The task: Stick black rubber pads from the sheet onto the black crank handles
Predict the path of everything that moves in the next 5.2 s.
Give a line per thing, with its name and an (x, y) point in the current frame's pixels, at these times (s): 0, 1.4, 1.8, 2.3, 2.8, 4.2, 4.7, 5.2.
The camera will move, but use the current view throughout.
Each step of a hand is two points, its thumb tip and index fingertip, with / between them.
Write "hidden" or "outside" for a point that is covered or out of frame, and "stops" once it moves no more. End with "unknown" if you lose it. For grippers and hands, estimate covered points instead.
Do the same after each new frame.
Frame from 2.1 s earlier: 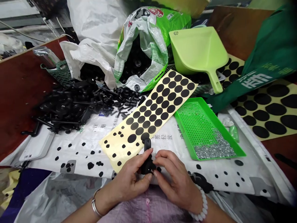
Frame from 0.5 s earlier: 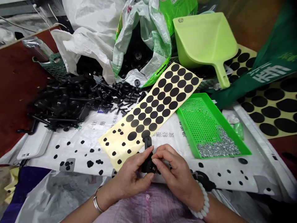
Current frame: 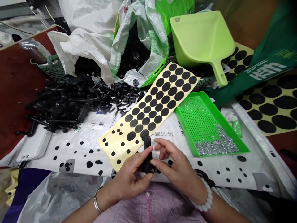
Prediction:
yellow sheet of black pads: (149, 113) (149, 113) (148, 113) (150, 118) (150, 118) (155, 121) (150, 114) (150, 114)
black crank handle: (148, 157) (70, 195) hidden hidden hidden hidden hidden hidden
black crank handle: hidden hidden hidden hidden hidden hidden (78, 88) (109, 113)
round black rubber pad: (131, 136) (131, 136) (131, 136) (134, 143) (139, 149) (161, 157) (163, 143) (164, 132)
round black rubber pad: (145, 134) (145, 134) (145, 134) (148, 138) (148, 138) (159, 143) (144, 137) (144, 137)
round black rubber pad: (139, 128) (139, 128) (139, 128) (141, 133) (144, 135) (152, 138) (138, 130) (138, 130)
left hand: (150, 174)/(152, 146) (64, 202)/(68, 188) (113, 140)/(109, 128) (132, 140)/(133, 135) (137, 147)/(137, 140) (142, 146)/(142, 137) (92, 102)/(93, 94) (107, 120)/(112, 116)
right hand: (155, 159)/(153, 142) (143, 153)/(141, 157) (130, 165)/(127, 157) (144, 149)/(141, 143) (145, 147)/(141, 145) (165, 166)/(162, 164) unknown

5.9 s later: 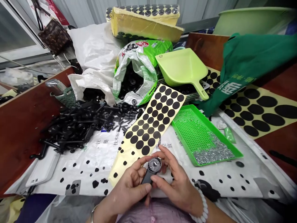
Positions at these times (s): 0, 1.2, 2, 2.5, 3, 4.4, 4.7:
black crank handle: (151, 171) (147, 169) (146, 167) (147, 168) (148, 167) (147, 170) (144, 174)
round black rubber pad: (159, 142) (151, 164) (151, 162) (150, 164) (151, 164) (150, 167) (146, 169)
left hand: (153, 185)/(154, 156) (150, 178)/(150, 154) (151, 167)/(151, 155) (146, 167)/(150, 156) (150, 163)/(151, 156) (145, 169)/(149, 157) (143, 167)/(149, 162)
right hand: (158, 174)/(161, 148) (156, 159)/(158, 165) (156, 160)/(157, 167) (154, 159)/(155, 165) (157, 159)/(157, 163) (163, 164)/(159, 151) (149, 168)/(146, 167)

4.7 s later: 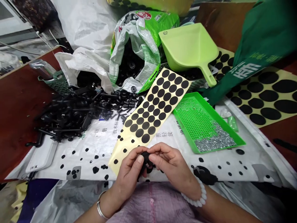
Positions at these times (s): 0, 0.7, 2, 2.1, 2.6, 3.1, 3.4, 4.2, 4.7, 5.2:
black crank handle: (144, 162) (85, 192) hidden hidden hidden hidden hidden hidden hidden hidden
black crank handle: hidden hidden hidden hidden (87, 114) (100, 115) (132, 141) (139, 147) stops
round black rubber pad: (146, 138) (146, 138) (147, 142) (153, 143) (158, 143) (157, 142) (157, 141) (145, 143) stops
left hand: (143, 155)/(149, 150) (80, 193)/(84, 183) (141, 146)/(144, 134) (140, 145)/(144, 133) (91, 115)/(93, 109) (102, 114)/(105, 116) (137, 140)/(139, 141) (145, 151)/(148, 144) (144, 147)/(147, 147) (142, 145)/(146, 147)
right hand: (149, 156)/(147, 155) (148, 138)/(145, 137) (150, 145)/(148, 150) (159, 141)/(156, 146) (161, 142)/(162, 140) unknown

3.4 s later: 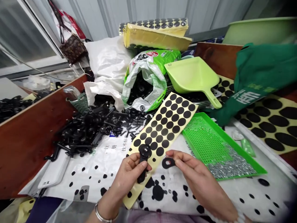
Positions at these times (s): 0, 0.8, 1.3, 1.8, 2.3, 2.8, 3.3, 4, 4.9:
black crank handle: (143, 161) (151, 169) (150, 167) (150, 166) (149, 165) (148, 172) (145, 176) (88, 221) hidden
round black rubber pad: (168, 163) (157, 164) (156, 163) (155, 163) (153, 161) (152, 167) (146, 171) hidden hidden
left hand: (149, 160)/(150, 161) (157, 174)/(159, 166) (155, 168)/(158, 169) (153, 166)/(156, 169) (152, 165)/(155, 170) (142, 162)/(151, 182) (142, 170)/(139, 190) (83, 216)/(78, 216) (146, 165)/(144, 149)
right hand: (173, 157)/(169, 158) (162, 158)/(165, 165) (160, 159)/(164, 166) (161, 158)/(161, 163) (160, 157)/(163, 149) (156, 156)/(156, 164) (150, 173)/(148, 167) (154, 171)/(151, 170) (150, 150)/(150, 152)

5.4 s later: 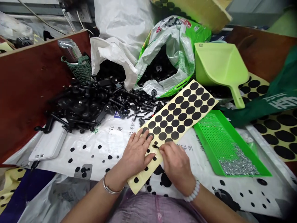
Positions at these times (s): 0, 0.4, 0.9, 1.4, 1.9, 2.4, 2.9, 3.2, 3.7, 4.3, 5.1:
black crank handle: hidden hidden (121, 102) (124, 143) (153, 159) (150, 159) (151, 160) (152, 159) (152, 159) (151, 159) (152, 164)
round black rubber pad: (156, 146) (176, 139) (179, 149) (171, 150) (165, 157) (162, 157) (161, 157) (161, 155) (159, 155) (157, 155) (158, 160)
left hand: (155, 152)/(153, 136) (131, 126)/(129, 118) (125, 109)/(121, 104) (124, 149)/(120, 135) (154, 168)/(153, 144) (151, 167)/(151, 144) (154, 169)/(153, 146) (156, 166)/(155, 145) (157, 161)/(154, 146) (154, 158)/(154, 148) (154, 165)/(154, 150)
right hand: (163, 148)/(160, 152) (181, 141)/(180, 142) (185, 150)/(183, 152) (177, 149)/(175, 153) (173, 150)/(163, 150) (169, 151)/(162, 153) (167, 151)/(166, 158) (167, 150)/(165, 157) (165, 151)/(164, 156) (164, 151)/(163, 156) (165, 155)/(159, 148)

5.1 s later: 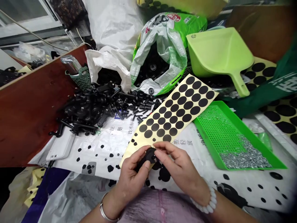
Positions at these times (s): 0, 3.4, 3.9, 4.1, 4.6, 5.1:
small green tube with white tip: (265, 141) (181, 154) (160, 157) (151, 158) (130, 160) (144, 162)
left hand: (148, 160)/(149, 146) (185, 165)/(185, 156) unknown

